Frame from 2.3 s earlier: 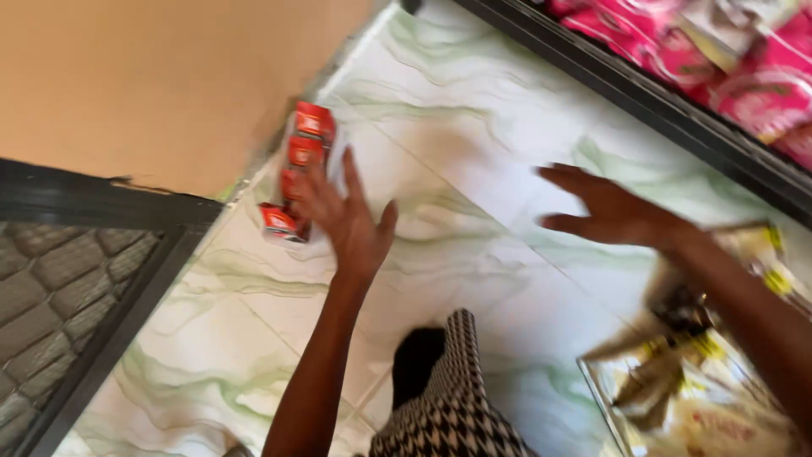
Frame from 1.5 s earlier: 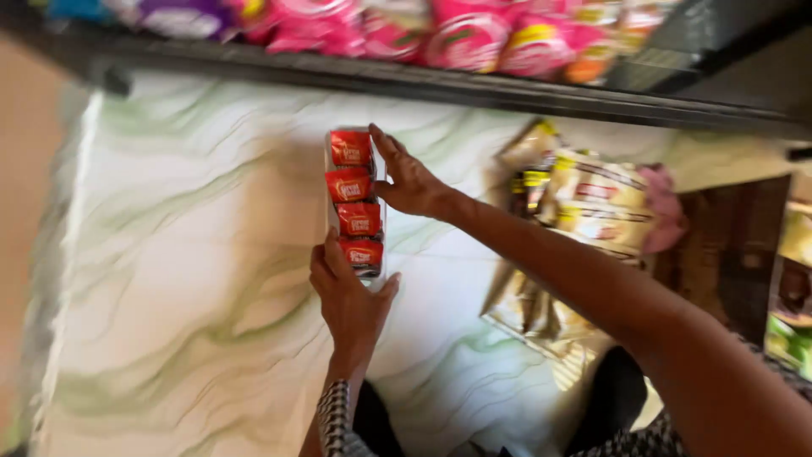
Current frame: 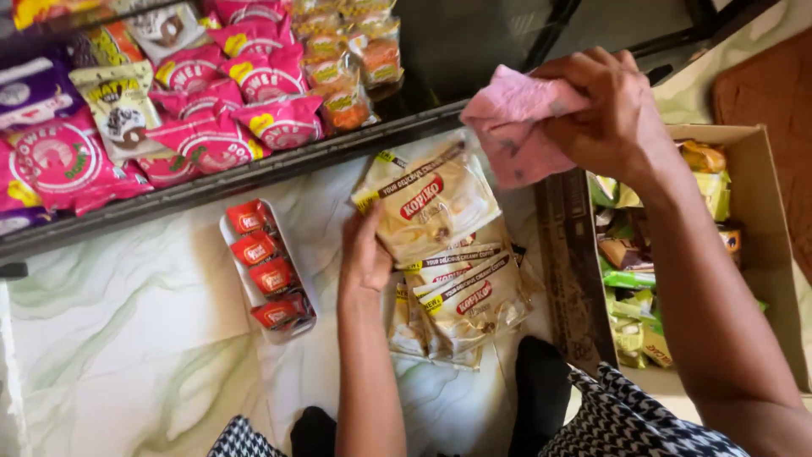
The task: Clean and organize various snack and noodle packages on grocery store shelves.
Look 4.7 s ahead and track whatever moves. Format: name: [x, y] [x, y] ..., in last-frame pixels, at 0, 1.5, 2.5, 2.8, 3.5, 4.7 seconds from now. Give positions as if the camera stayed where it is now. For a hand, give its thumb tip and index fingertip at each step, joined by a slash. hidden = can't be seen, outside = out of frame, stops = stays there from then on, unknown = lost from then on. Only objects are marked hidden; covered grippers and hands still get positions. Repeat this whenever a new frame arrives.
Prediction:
pink cloth: [518, 124] [432, 206] [375, 250] [424, 192] [490, 223] [490, 223]
cream Kopiko coffee sachet: [429, 201] [414, 248] [408, 251] [406, 252] [453, 176] outside
left hand: [378, 202]/[388, 193] [375, 238]/[415, 224] [370, 244]/[390, 235] [369, 240]/[392, 229] [399, 224]/[368, 192] outside
right hand: [554, 126]/[542, 79] [430, 210]/[427, 177] [371, 286]/[352, 261] [420, 234]/[416, 198] [484, 190]/[464, 166] outside

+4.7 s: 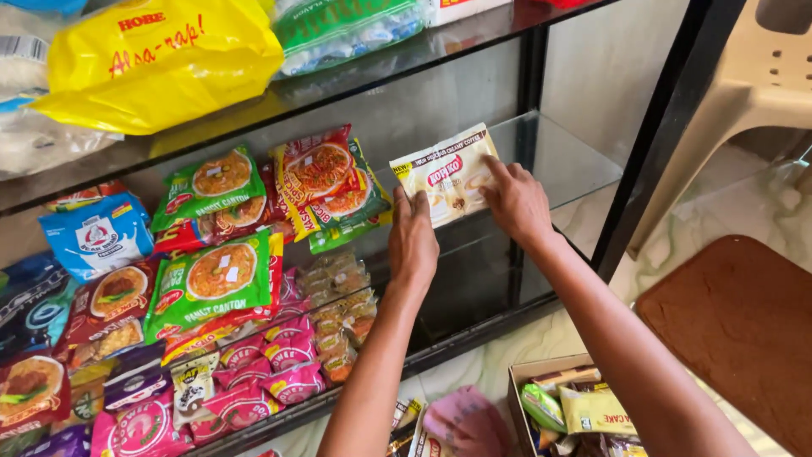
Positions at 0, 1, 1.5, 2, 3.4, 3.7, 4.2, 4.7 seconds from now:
pink cloth: [467, 424] [467, 424] [467, 424] [467, 424] [380, 436] [405, 415] [377, 447] [440, 439]
cream Kopiko coffee sachet: [447, 175] [419, 167] [397, 173] hidden hidden hidden hidden hidden
left hand: [418, 224]/[417, 193] [452, 203]/[414, 188] [447, 214]/[424, 194] [420, 339]/[428, 327] outside/[339, 427] outside/[370, 451] [353, 444]/[368, 438] [347, 433]/[368, 415]
right hand: [482, 190]/[487, 155] [458, 193]/[455, 166] [438, 175]/[444, 166] [420, 276]/[419, 264] outside/[361, 432] [402, 414]/[400, 403] outside/[362, 444] [430, 433]/[430, 414]

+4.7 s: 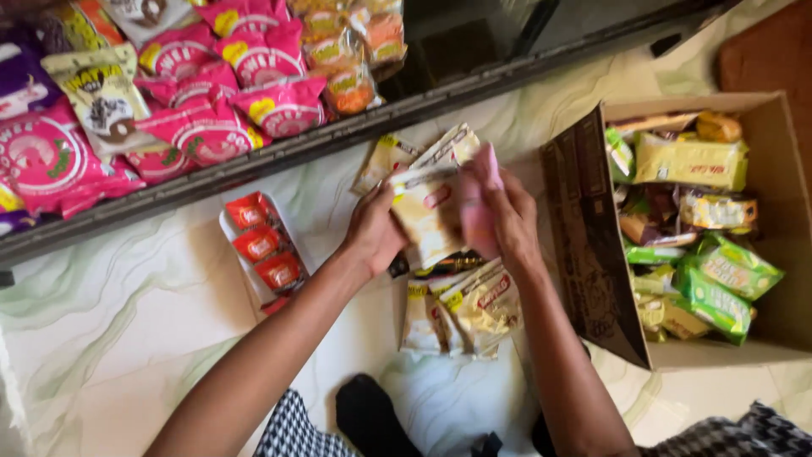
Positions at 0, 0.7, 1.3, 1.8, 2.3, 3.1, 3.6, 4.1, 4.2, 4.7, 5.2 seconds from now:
pink cloth: [480, 197] [522, 139] [462, 169] [527, 158] [518, 187] stops
cream Kopiko coffee sachet: [429, 218] [426, 191] [423, 208] [458, 164] [516, 65] outside outside outside outside outside hidden
left hand: [392, 178]/[413, 163] [394, 203]/[398, 190] [406, 207]/[417, 199] [420, 162]/[422, 148] [461, 128]/[468, 76] outside outside outside outside outside unknown
right hand: [487, 185]/[481, 169] [506, 151]/[512, 142] [450, 188]/[465, 157] [469, 170]/[468, 140] [568, 87]/[588, 58] outside outside outside outside outside outside

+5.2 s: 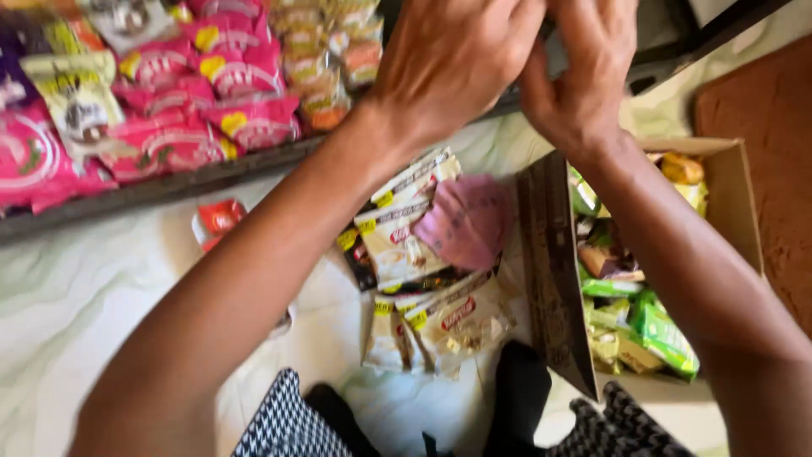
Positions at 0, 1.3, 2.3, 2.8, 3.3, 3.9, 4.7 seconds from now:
pink cloth: [466, 221] [387, 229] [352, 219] [453, 214] [493, 235] [384, 212] [376, 227]
cream Kopiko coffee sachet: [401, 241] [436, 233] [413, 216] [405, 228] [421, 220] [436, 231] [427, 226]
right hand: [533, 46]/[533, 15] [374, 252]/[373, 218] [348, 233]/[340, 206] [459, 194]/[458, 180] [465, 218]/[465, 191] [381, 230]/[379, 200] [369, 240]/[356, 213]

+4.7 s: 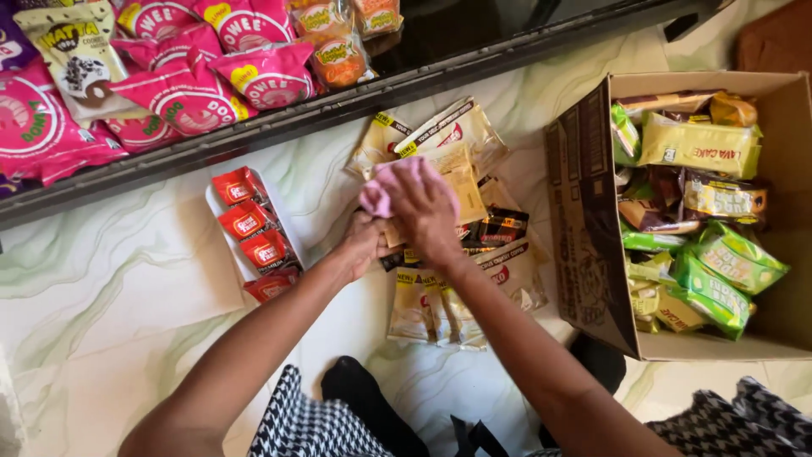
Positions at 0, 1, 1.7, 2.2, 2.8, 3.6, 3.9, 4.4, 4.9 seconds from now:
pink cloth: [401, 188] [494, 151] [547, 189] [547, 189] [547, 189] [547, 189] [547, 189] [547, 189] [485, 170]
cream Kopiko coffee sachet: [450, 190] [416, 195] [465, 134] outside outside outside outside outside hidden
left hand: [389, 216]/[398, 209] [388, 218]/[387, 204] [402, 187]/[383, 139] outside outside outside outside outside [448, 164]/[445, 145]
right hand: [393, 205]/[379, 175] [473, 169]/[497, 139] [524, 142]/[542, 120] outside outside outside outside outside [487, 125]/[487, 109]

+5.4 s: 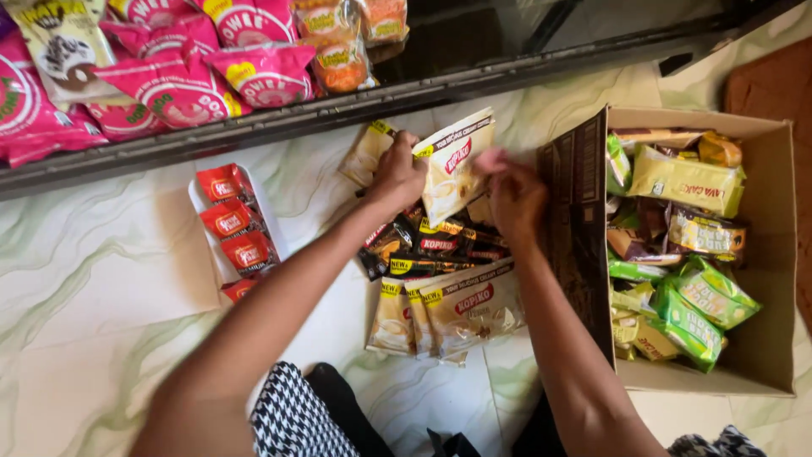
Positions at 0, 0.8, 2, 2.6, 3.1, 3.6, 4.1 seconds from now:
pink cloth: [495, 165] [436, 167] [476, 183] [405, 190] [481, 170] [502, 161] [527, 214]
cream Kopiko coffee sachet: [454, 165] [408, 212] [450, 202] [445, 198] [411, 216] [430, 184] [432, 186]
left hand: [422, 158]/[411, 142] [383, 214]/[386, 203] [400, 167]/[407, 175] [376, 215]/[385, 206] [377, 216]/[388, 213] [374, 192]/[374, 181] [386, 235]/[358, 176]
right hand: [501, 173]/[496, 165] [455, 168]/[461, 142] [453, 185]/[446, 164] [372, 219]/[374, 191] [446, 191]/[459, 157] [453, 183]/[461, 168] [485, 199]/[498, 173]

